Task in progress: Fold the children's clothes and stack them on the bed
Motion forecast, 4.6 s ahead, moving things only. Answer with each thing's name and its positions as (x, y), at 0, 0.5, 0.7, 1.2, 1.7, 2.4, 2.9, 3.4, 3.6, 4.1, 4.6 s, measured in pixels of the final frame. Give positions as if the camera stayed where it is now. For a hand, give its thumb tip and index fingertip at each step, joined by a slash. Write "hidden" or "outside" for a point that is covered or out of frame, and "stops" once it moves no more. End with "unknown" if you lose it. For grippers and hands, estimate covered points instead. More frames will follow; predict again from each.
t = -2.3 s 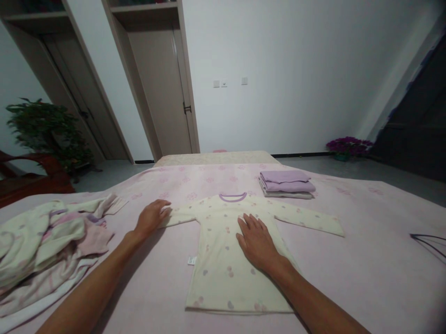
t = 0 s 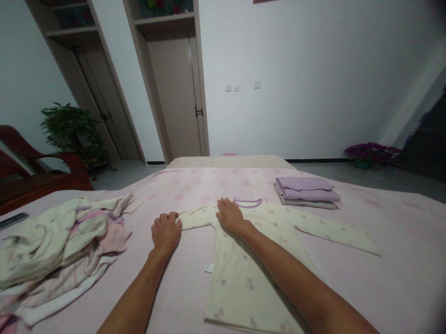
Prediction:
left hand: (178, 220)/(176, 216) (210, 232)/(216, 228) (209, 227)/(213, 227) (206, 226)/(211, 224) (206, 225)/(210, 224) (206, 224)/(210, 224) (249, 247)/(245, 230) (254, 263)/(258, 246) (256, 267)/(262, 250) (259, 275)/(270, 256) (262, 280)/(271, 258)
right hand: (218, 213)/(219, 202) (230, 255)/(222, 250) (231, 261)/(223, 260) (226, 283)/(221, 285) (224, 311)/(211, 281) (241, 319)/(229, 279) (271, 278)/(265, 253) (274, 218)/(274, 213) (262, 214)/(264, 205) (259, 208)/(262, 198) (241, 210)/(238, 200)

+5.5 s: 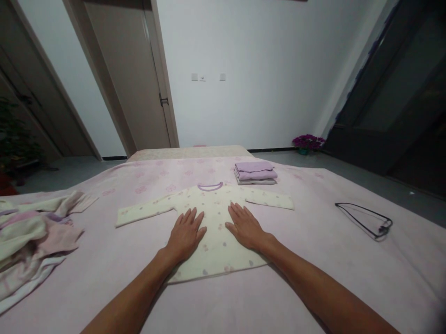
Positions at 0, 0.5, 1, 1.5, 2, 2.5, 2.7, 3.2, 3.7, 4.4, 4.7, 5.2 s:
left hand: (204, 228)/(203, 214) (204, 265)/(213, 241) (206, 242)/(209, 230) (187, 208)/(185, 200) (163, 205)/(163, 196) (153, 204)/(149, 196) (164, 208)/(163, 198) (132, 209)/(130, 203) (126, 206)/(123, 207) (205, 218)/(205, 211) (171, 242)/(168, 246) (177, 245)/(177, 246)
right hand: (226, 224)/(228, 208) (233, 223)/(233, 209) (225, 222)/(225, 209) (213, 212)/(216, 200) (214, 212)/(216, 201) unknown

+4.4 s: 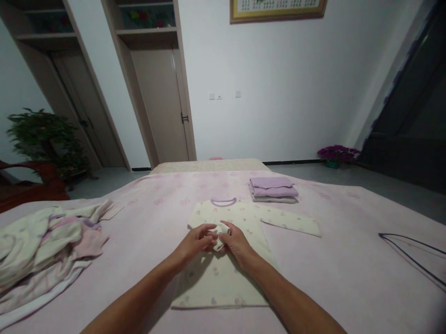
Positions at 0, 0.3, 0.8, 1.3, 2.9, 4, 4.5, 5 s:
cream patterned long-sleeve child's shirt: (222, 246) (222, 246) (226, 246) (234, 245) (235, 245) (235, 245) (234, 243) (234, 241)
left hand: (215, 238)/(216, 229) (180, 260)/(178, 264) (186, 264)/(186, 266) (211, 266)/(209, 276) (210, 206)/(209, 207) (206, 206)/(205, 205) (214, 215)/(214, 208) (219, 223)/(216, 212)
right hand: (217, 232)/(218, 221) (224, 227)/(222, 219) (237, 208)/(237, 206) (242, 203)/(245, 201) (214, 269)/(211, 268) (216, 272)/(211, 274) (219, 287)/(204, 281) (222, 312)/(216, 315)

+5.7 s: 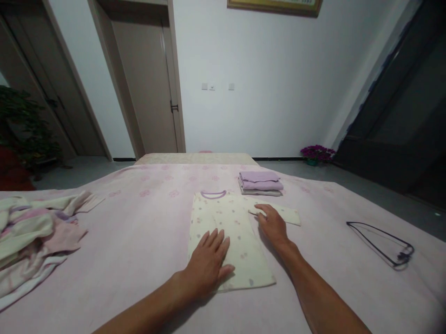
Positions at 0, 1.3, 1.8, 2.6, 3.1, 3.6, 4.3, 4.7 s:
cream patterned long-sleeve child's shirt: (224, 234) (225, 237) (219, 236) (212, 235) stops
left hand: (230, 266)/(230, 239) (218, 211)/(219, 205) (193, 179)/(195, 174) (204, 186)/(204, 182) (225, 241)/(232, 234) (231, 247)/(238, 248) (224, 258)/(230, 260) (203, 244)/(209, 244)

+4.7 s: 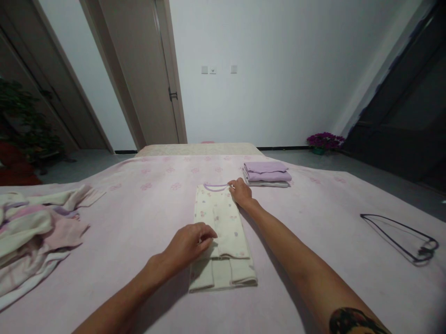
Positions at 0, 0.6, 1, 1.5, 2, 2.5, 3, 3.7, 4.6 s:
left hand: (208, 240)/(215, 240) (220, 258)/(225, 258) (222, 264)/(226, 259) (217, 240)/(219, 248) (211, 198)/(208, 189) (201, 202)/(204, 197) (210, 265)/(215, 257) (211, 255)/(214, 254) (216, 258)/(215, 261)
right hand: (231, 188)/(229, 185) (240, 186)/(235, 181) (231, 191)/(228, 187) (220, 211)/(219, 199) (216, 223)/(215, 206) (217, 220)/(215, 206) (224, 226)/(217, 220) (230, 257)/(215, 240) (224, 249)/(217, 240)

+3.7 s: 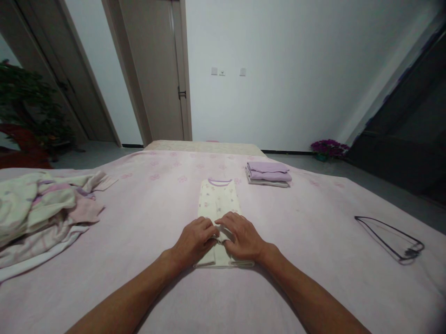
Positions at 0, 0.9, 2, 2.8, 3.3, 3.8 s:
left hand: (214, 238)/(216, 238) (218, 240)/(217, 243) (210, 241)/(216, 235) (196, 228)/(201, 226) (196, 236)/(203, 235) (198, 233)/(204, 233)
right hand: (230, 241)/(218, 226) (226, 234)/(220, 226) (232, 226)/(225, 221) (240, 216)/(235, 212) (248, 220)/(237, 216) (246, 228)/(236, 227)

